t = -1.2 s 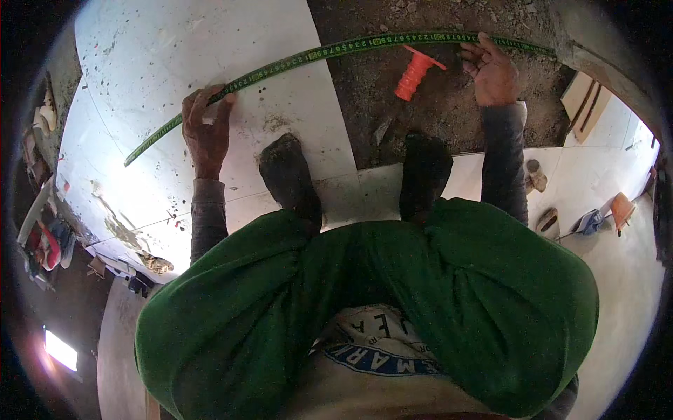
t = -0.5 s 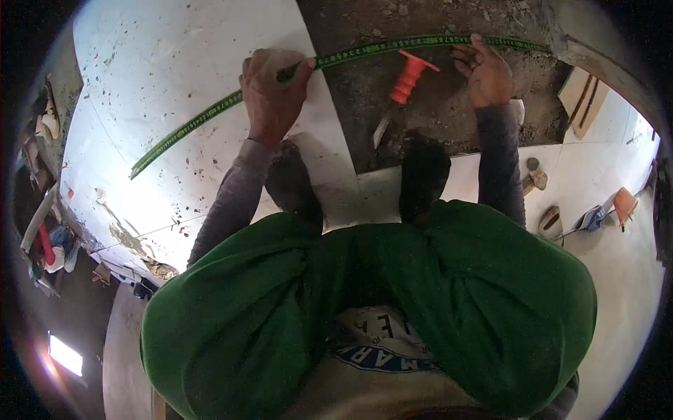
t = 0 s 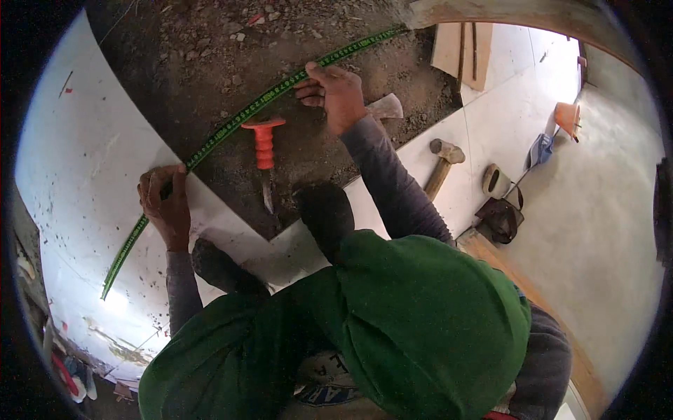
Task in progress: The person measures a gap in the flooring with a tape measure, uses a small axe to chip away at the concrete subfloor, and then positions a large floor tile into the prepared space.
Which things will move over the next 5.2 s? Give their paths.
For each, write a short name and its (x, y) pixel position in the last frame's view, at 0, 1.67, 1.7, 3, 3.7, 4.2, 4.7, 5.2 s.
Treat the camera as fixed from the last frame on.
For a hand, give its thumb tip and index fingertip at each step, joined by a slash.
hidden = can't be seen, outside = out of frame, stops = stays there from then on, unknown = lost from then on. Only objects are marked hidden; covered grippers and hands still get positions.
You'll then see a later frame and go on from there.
left hand: (184, 169)/(178, 173) (183, 171)/(176, 170) (183, 172)/(176, 170) (180, 177)/(167, 186) (174, 176)/(161, 183) (171, 177)/(160, 187) (164, 181)/(156, 190) (170, 175)/(159, 189)
right hand: (311, 66)/(308, 71) (340, 63)/(327, 57) (340, 64)/(326, 57) (307, 70)/(302, 76) (293, 75)/(286, 85) (288, 76)/(282, 85) (287, 76)/(282, 85) (294, 75)/(285, 85)

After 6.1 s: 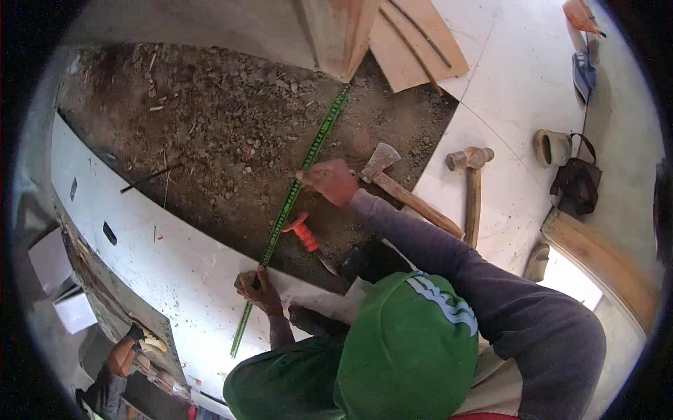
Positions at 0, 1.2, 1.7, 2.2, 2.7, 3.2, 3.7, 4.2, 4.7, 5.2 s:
green measuring tape strip: (270, 245) (236, 232) (236, 234) (238, 232) (231, 239) (231, 236) (230, 236) (231, 235) (231, 235) (241, 237)
left hand: (259, 269)/(258, 277) (233, 251)/(230, 262) (232, 247)/(228, 252) (231, 248)/(228, 252) (228, 253)/(225, 259) (225, 253)/(226, 262) (226, 253)/(224, 260) (226, 253)/(225, 263) (225, 253)/(226, 262) (233, 257)/(231, 263)
right hand: (299, 178)/(304, 180) (258, 149)/(263, 145) (265, 141)/(269, 129) (267, 136)/(274, 128) (255, 149)/(265, 149) (254, 153)/(261, 157) (253, 155)/(258, 158) (253, 154)/(261, 160) (254, 156)/(261, 157) (272, 160)/(278, 163)

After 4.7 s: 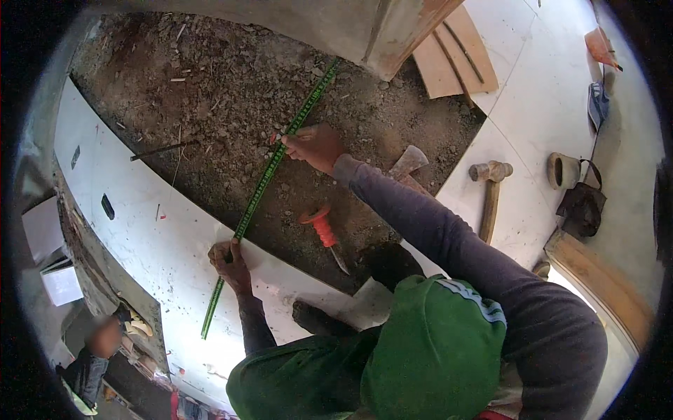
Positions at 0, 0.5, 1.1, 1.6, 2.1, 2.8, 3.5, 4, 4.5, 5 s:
green measuring tape strip: (245, 222) (255, 222) (269, 231) (272, 233) (284, 219) (287, 220) (284, 230) (290, 227) (292, 233) (281, 266)
small wooden-handled axe: (411, 182) (411, 182) (411, 182) (411, 182) (411, 182) (411, 182) (411, 182) (411, 182) (411, 182) (416, 196)
left hand: (235, 240)/(234, 250) (243, 245)/(240, 252) (263, 255)/(256, 261) (264, 258)/(259, 266) (267, 252)/(259, 256) (270, 254)/(261, 258) (268, 264)/(262, 268) (266, 267)/(264, 268) (258, 278)/(259, 279) (254, 327)/(256, 325)
right hand: (283, 141)/(288, 144) (300, 148)/(303, 153) (323, 161)/(325, 167) (321, 163)/(322, 165) (329, 157)/(330, 151) (330, 154)/(332, 151) (327, 161)/(328, 161) (334, 160)/(336, 159) (341, 179)/(344, 175) (428, 191)/(435, 180)

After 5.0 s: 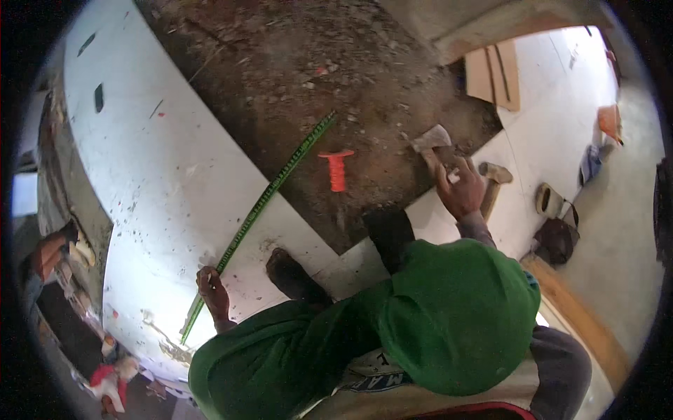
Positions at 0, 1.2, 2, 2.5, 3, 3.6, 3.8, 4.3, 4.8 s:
green measuring tape strip: (249, 219) (204, 249) (246, 172) stops
small wooden-handled axe: (437, 166) (432, 158) (427, 269) (636, 298) outside outside outside outside outside
left hand: (213, 272)/(214, 270) (230, 191)/(233, 187) outside outside (144, 406)/(197, 398) (158, 177)/(155, 200) (158, 174)/(152, 199) (160, 184)/(151, 207) (160, 178)/(150, 199)
right hand: (444, 167)/(453, 161) (451, 176)/(442, 162) (467, 328)/(489, 302) unknown

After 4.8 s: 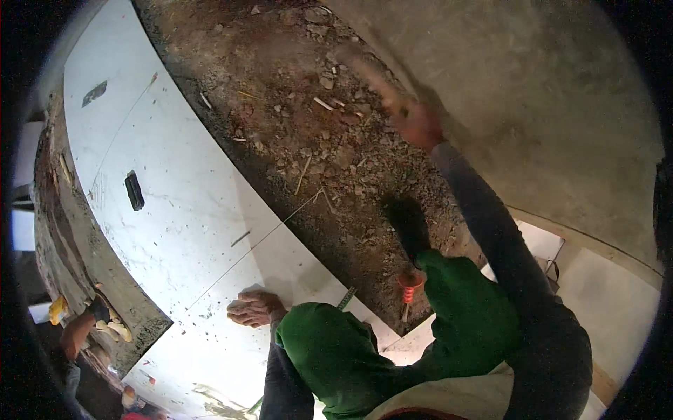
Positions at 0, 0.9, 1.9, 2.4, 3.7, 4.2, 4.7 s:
small wooden-handled axe: (376, 80) (234, 167) (238, 163) (354, 78) (303, 163) (413, 115) (356, 111)
right hand: (383, 113)/(390, 113) (289, 133)/(294, 106) (300, 134)/(318, 114) (341, 123)/(348, 106) (336, 172)/(357, 153) (399, 152)/(406, 136) (361, 137)/(371, 137)

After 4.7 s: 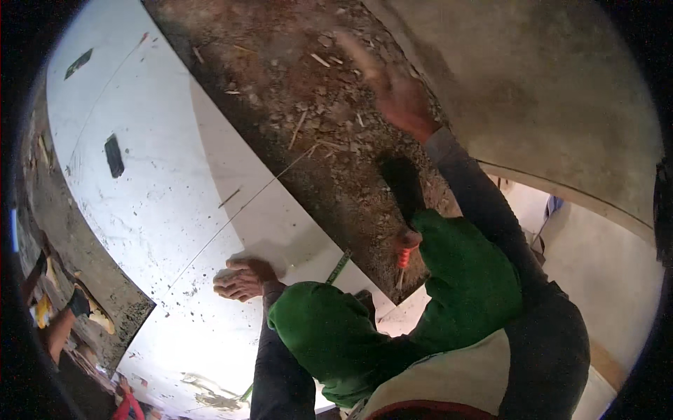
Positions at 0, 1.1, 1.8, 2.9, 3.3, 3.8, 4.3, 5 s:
small wooden-handled axe: (363, 61) (424, 83) (276, 106) (382, 71) (416, 94) (422, 119) (369, 64) (198, 20)
right hand: (368, 85)/(375, 89) (418, 108)/(419, 113) (342, 104)/(354, 95) (390, 97)/(398, 102) (412, 124)/(420, 129) (423, 130)/(426, 120) (387, 93)/(394, 91) (235, 30)/(255, 26)

